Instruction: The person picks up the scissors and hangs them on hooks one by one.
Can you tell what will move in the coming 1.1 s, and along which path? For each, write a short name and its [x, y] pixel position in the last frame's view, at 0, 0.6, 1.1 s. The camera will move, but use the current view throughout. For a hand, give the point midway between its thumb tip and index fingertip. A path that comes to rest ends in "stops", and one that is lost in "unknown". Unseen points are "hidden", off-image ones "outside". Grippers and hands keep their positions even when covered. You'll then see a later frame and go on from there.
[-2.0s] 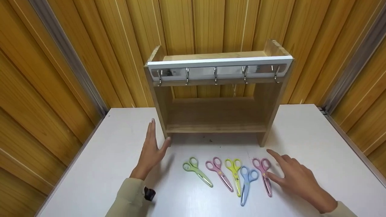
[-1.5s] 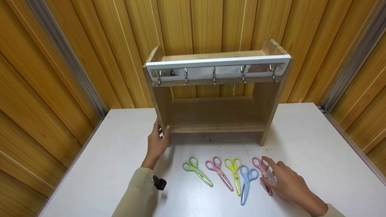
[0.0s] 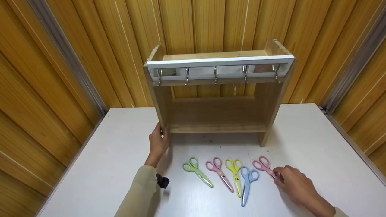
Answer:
pink craft scissors: [268, 170] [270, 169] [274, 142]
right hand: [278, 180] [280, 179] [286, 152]

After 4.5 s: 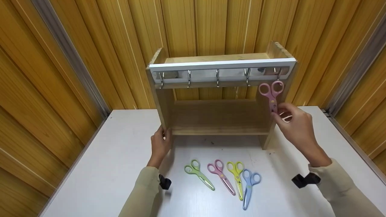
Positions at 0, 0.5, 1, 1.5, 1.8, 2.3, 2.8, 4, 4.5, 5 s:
blue craft scissors: [249, 187] [249, 187] [249, 187] [249, 187] [249, 187] [249, 187] [248, 187] [257, 181] [259, 177] [260, 173]
right hand: [277, 113] [279, 114] [283, 131] [266, 160] [259, 176] [247, 188] [243, 190] [255, 188] [265, 183] [271, 182]

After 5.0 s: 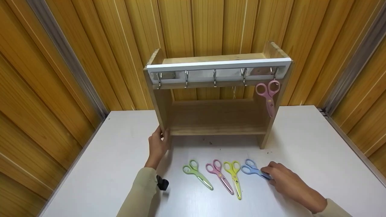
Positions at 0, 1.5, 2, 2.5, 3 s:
blue craft scissors: [258, 172] [258, 171] [259, 151] [257, 123] [254, 106]
right hand: [269, 181] [272, 178] [273, 157] [270, 128] [264, 113]

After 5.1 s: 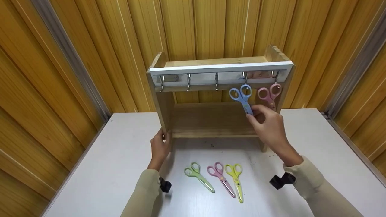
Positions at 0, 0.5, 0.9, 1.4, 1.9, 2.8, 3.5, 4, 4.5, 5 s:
right hand: [252, 114] [249, 115] [247, 116] [247, 117] [248, 121] [247, 154] [241, 173] [239, 179] [240, 182] [241, 183]

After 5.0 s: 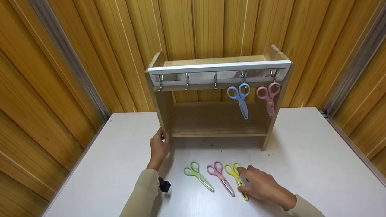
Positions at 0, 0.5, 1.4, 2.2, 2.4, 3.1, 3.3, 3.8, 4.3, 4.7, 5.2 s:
yellow craft scissors: [238, 178] [241, 175] [242, 172] [242, 172] [242, 172] [242, 167] [240, 160] [233, 140] [224, 121] [220, 107] [216, 104]
right hand: [241, 182] [248, 177] [254, 181] [253, 180] [253, 180] [254, 174] [253, 166] [245, 145] [235, 128] [230, 117] [224, 113]

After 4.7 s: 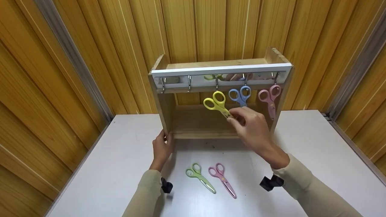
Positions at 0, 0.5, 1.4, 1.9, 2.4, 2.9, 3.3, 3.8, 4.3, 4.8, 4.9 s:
right hand: [231, 118] [226, 115] [224, 118] [223, 117] [222, 117] [222, 118] [224, 122] [227, 139] [227, 162] [227, 172] [227, 173]

